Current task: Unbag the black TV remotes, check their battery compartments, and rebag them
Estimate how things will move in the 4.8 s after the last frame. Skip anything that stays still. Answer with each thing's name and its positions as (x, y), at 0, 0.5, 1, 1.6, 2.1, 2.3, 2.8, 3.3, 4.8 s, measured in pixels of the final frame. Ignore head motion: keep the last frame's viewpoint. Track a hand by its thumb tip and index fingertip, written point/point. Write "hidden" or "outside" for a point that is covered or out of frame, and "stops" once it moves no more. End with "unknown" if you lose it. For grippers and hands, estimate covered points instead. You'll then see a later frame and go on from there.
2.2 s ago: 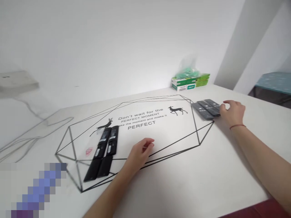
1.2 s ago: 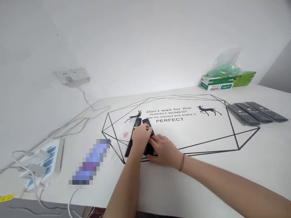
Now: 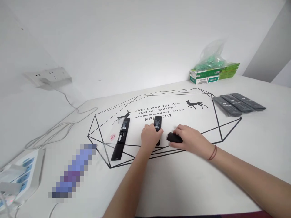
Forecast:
black TV remote: (157, 128) (158, 123) (166, 119) (161, 122) (162, 121) (162, 120) (167, 118) (174, 125) (172, 131)
black battery cover: (174, 138) (177, 129) (174, 127) (166, 132) (167, 131) (167, 130) hidden hidden hidden
clear plastic sleeve with red print: (113, 135) (113, 135) (113, 135) (113, 135) (113, 135) (113, 135) (113, 135) (113, 135) (105, 120)
left hand: (161, 129)/(156, 127) (156, 116)/(159, 118) unknown
right hand: (172, 141)/(175, 138) (171, 131)/(176, 129) (171, 132)/(175, 128) (171, 140)/(166, 129) (171, 140)/(169, 131) (171, 139)/(170, 132) (172, 137)/(168, 126) (170, 133)/(168, 125) (168, 138)/(167, 134)

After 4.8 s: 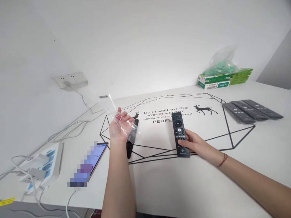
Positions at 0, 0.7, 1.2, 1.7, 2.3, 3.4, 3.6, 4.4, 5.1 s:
black TV remote: (181, 134) (180, 135) (180, 139) (179, 141) (182, 137) (183, 135) (181, 137) (172, 130) (171, 117)
clear plastic sleeve with red print: (120, 119) (136, 113) (140, 114) (140, 114) (143, 114) (145, 111) (146, 112) (155, 117) (172, 120)
left hand: (116, 112)/(121, 110) (139, 115)/(138, 110) (142, 113)/(142, 113) (141, 112)/(140, 114) (149, 115)/(139, 111) (152, 114)/(143, 108) (155, 114)/(145, 108) (162, 118)/(159, 112) (178, 124)/(177, 121)
right hand: (177, 140)/(175, 136) (177, 142)/(175, 138) (181, 146)/(180, 143) (182, 150)/(179, 145) (182, 145)/(179, 140) (183, 143)/(178, 137) (182, 144)/(179, 141) (180, 140)/(176, 128) (182, 132)/(182, 120)

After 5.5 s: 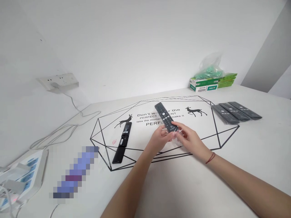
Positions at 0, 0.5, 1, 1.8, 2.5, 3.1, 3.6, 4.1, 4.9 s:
black TV remote: (166, 118) (168, 116) (159, 120) (168, 123) (176, 137) (182, 147) stops
clear plastic sleeve with red print: (168, 122) (170, 121) (164, 127) (169, 128) (179, 131) (181, 141) (181, 141) (182, 146) (182, 147)
left hand: (175, 132)/(173, 128) (172, 128)/(173, 127) (163, 123)/(164, 125) (166, 122)/(172, 129) (172, 127)/(171, 119) (173, 127)/(176, 125) (169, 125)/(172, 123) (169, 127)/(174, 126) (176, 131)/(170, 134)
right hand: (175, 132)/(171, 124) (176, 133)/(171, 125) (175, 136)/(167, 130) (181, 138)/(171, 135) (188, 124)/(183, 122) (184, 125)/(182, 124) (184, 123)/(181, 122) (187, 126)/(181, 126) (183, 132)/(180, 128)

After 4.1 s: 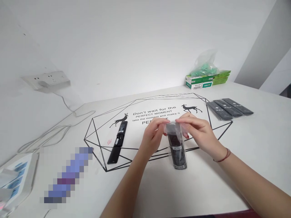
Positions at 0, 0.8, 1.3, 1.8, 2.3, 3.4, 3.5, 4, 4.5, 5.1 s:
black TV remote: (176, 146) (177, 145) (174, 146) (183, 125) (169, 117) (259, 100) (253, 98) (240, 101) (220, 108) (220, 108)
clear plastic sleeve with red print: (176, 144) (177, 145) (174, 145) (183, 125) (169, 117) (259, 100) (253, 98) (240, 101) (220, 108) (220, 108)
left hand: (164, 125)/(169, 124) (171, 129)/(165, 132) (169, 127)/(163, 124) (157, 119)/(159, 119) (165, 120)/(168, 122) (181, 139)/(184, 140) (181, 140)/(184, 142) (181, 141)/(185, 144) (135, 124)/(137, 122) (125, 135)/(124, 128)
right hand: (182, 124)/(175, 123) (178, 130)/(175, 126) (171, 140)/(168, 126) (176, 135)/(173, 125) (183, 130)/(168, 127) (257, 108)/(259, 105) (255, 108)/(256, 105) (248, 104)/(245, 105) (220, 106)/(218, 104) (122, 177)/(113, 163)

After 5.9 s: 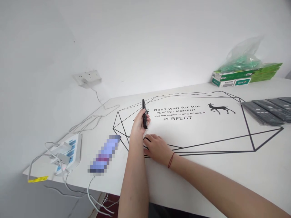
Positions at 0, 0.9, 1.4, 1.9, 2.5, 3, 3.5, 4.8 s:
black TV remote: (145, 114) (177, 120) (176, 119) (174, 119) (174, 120) (183, 118) (191, 123) (179, 131)
black battery cover: (145, 145) (186, 128) (184, 129) (178, 130) (178, 130) hidden hidden hidden
clear plastic sleeve with red print: (134, 131) (134, 131) (134, 131) (134, 131) (134, 131) (134, 131) (132, 130) (141, 115)
left hand: (146, 109)/(145, 112) (167, 114)/(171, 112) (166, 114)/(176, 112) unknown
right hand: (145, 149)/(144, 145) (185, 132)/(182, 123) (182, 133)/(179, 124) (181, 137)/(174, 125) (181, 137)/(176, 126) (182, 135)/(182, 124) (192, 133)/(191, 127) (182, 138)/(182, 137)

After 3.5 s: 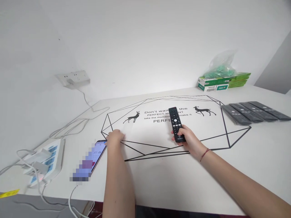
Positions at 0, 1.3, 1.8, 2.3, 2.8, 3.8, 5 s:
black TV remote: (177, 125) (166, 133) (165, 134) (164, 132) (163, 125) (166, 115) (166, 112)
clear plastic sleeve with red print: (122, 133) (130, 118) (130, 117) (144, 115) (152, 119) (168, 118) (168, 118)
left hand: (124, 134)/(121, 130) (123, 112)/(121, 113) (124, 111)/(123, 112) (147, 111)/(145, 109) (158, 117)/(157, 116) (175, 124)/(175, 121) (175, 127)/(174, 119)
right hand: (178, 134)/(177, 129) (169, 139)/(169, 139) (168, 139)/(168, 139) (169, 141)/(167, 137) (172, 134)/(171, 126) (174, 127)/(174, 120) (175, 128)/(170, 123)

